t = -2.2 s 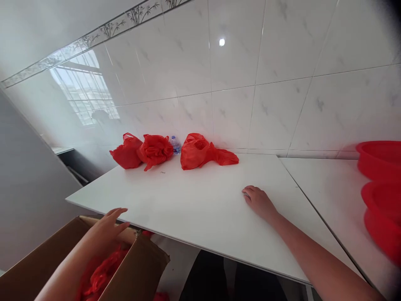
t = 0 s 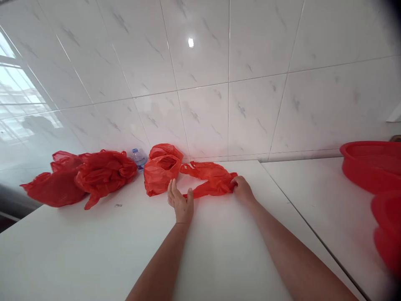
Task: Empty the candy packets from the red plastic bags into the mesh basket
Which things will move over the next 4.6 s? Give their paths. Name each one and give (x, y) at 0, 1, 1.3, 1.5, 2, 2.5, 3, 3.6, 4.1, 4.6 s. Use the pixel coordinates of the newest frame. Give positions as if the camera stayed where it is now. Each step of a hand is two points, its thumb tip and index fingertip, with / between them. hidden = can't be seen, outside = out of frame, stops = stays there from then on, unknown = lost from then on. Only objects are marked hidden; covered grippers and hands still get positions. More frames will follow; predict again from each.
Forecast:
red plastic bag: (214, 185) (229, 196) (236, 193) (238, 192) (242, 207) (231, 195) (242, 213) (230, 208) (237, 225) (228, 220)
left hand: (189, 189)/(175, 179) (216, 211)/(217, 198) (212, 210)/(217, 211) (211, 206)/(212, 214) (236, 224)/(232, 214) (195, 201)/(195, 195) (218, 208)/(218, 215) (194, 193)/(195, 192) (217, 232)/(222, 211) (223, 219)/(223, 210)
right hand: (238, 187)/(231, 184) (235, 212)/(241, 216) (270, 194)/(275, 196) (266, 195)/(267, 196) (240, 216)/(238, 216) (269, 198)/(269, 195) (273, 195)/(272, 189) (255, 219)/(254, 204) (254, 221)/(253, 215) (246, 218)/(242, 203)

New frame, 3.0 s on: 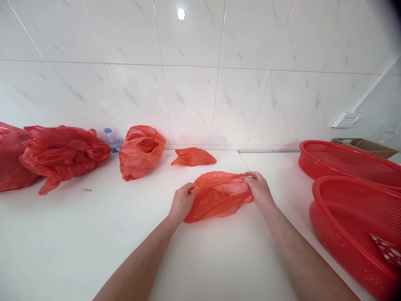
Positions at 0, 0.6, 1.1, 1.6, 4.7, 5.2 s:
red plastic bag: (218, 196) (209, 192) (213, 206) (207, 202) (211, 201) (212, 202)
left hand: (197, 191)/(197, 197) (175, 177)/(176, 176) (195, 212)/(200, 194) (201, 201)/(202, 193) (182, 187)/(183, 182) (181, 187)/(182, 181)
right hand: (245, 179)/(245, 175) (229, 200)/(228, 188) (228, 201)/(227, 197) (221, 198)/(219, 187) unknown

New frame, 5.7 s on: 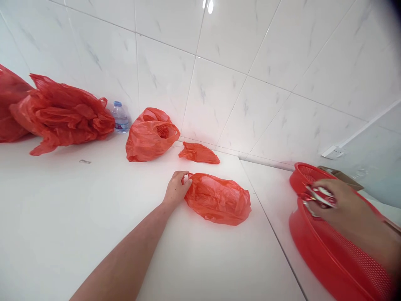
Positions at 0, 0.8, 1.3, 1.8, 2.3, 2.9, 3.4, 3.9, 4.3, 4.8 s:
red plastic bag: (217, 199) (215, 199) (217, 198) (236, 170) (223, 179) (216, 186) (216, 193) (216, 198) stops
bunch of red and white candy packets: (318, 199) (215, 189) (215, 189) hidden hidden hidden hidden hidden hidden hidden
left hand: (189, 180)/(190, 174) (191, 177)/(184, 165) (187, 173)/(183, 168) (206, 116)/(201, 108) (200, 174)/(187, 162) (201, 166)/(203, 167) (207, 170)/(207, 170) (213, 178)/(207, 166) (217, 183)/(218, 178) (205, 175)/(206, 173)
right hand: (311, 198)/(314, 188) (242, 198)/(242, 198) (249, 193)/(251, 199) (282, 161)/(282, 160) (253, 180)/(247, 168) (237, 164)/(234, 167) (219, 177)/(213, 170) (214, 174)/(215, 179) (213, 179)/(213, 181) (222, 172)/(216, 178)

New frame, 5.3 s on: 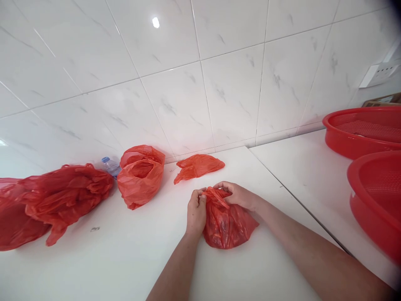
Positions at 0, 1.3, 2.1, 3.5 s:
red plastic bag: (227, 221) (226, 196) (189, 203) (114, 248)
red plastic bag: (199, 166) (199, 166) (199, 166) (216, 194)
left hand: (204, 195)/(206, 197) (196, 194)/(196, 196) (209, 202)/(207, 193) (208, 203)/(201, 194)
right hand: (221, 203)/(214, 190) (251, 176)/(246, 173) (217, 191)/(214, 188) (227, 199)/(227, 184)

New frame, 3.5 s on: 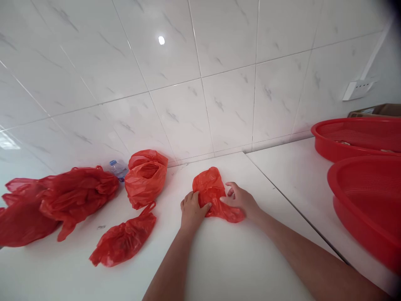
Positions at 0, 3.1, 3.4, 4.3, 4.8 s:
red plastic bag: (214, 194) (218, 209) (227, 222) (220, 214) (221, 213)
left hand: (208, 203)/(201, 195) (207, 205)/(204, 213) (220, 225)/(217, 210) (194, 198)/(196, 203) (199, 204)/(200, 200)
right hand: (224, 199)/(225, 186) (236, 214)/(235, 213) (222, 206)/(224, 206) (217, 211)/(219, 200) (219, 213)/(219, 200)

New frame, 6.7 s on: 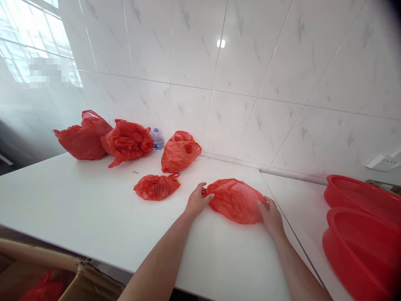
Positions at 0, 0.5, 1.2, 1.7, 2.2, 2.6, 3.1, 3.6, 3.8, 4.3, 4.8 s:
red plastic bag: (235, 201) (239, 204) (238, 206) (235, 207) (235, 207) (235, 206) (235, 207) stops
stuffed open red plastic bag: (180, 151) (180, 151) (180, 151) (183, 152) (181, 153) (179, 154) (176, 155) (174, 152) (172, 152) (172, 152) (169, 155)
left hand: (212, 194)/(207, 184) (214, 195)/(210, 186) (196, 151)/(192, 142) (178, 153)/(182, 148) unknown

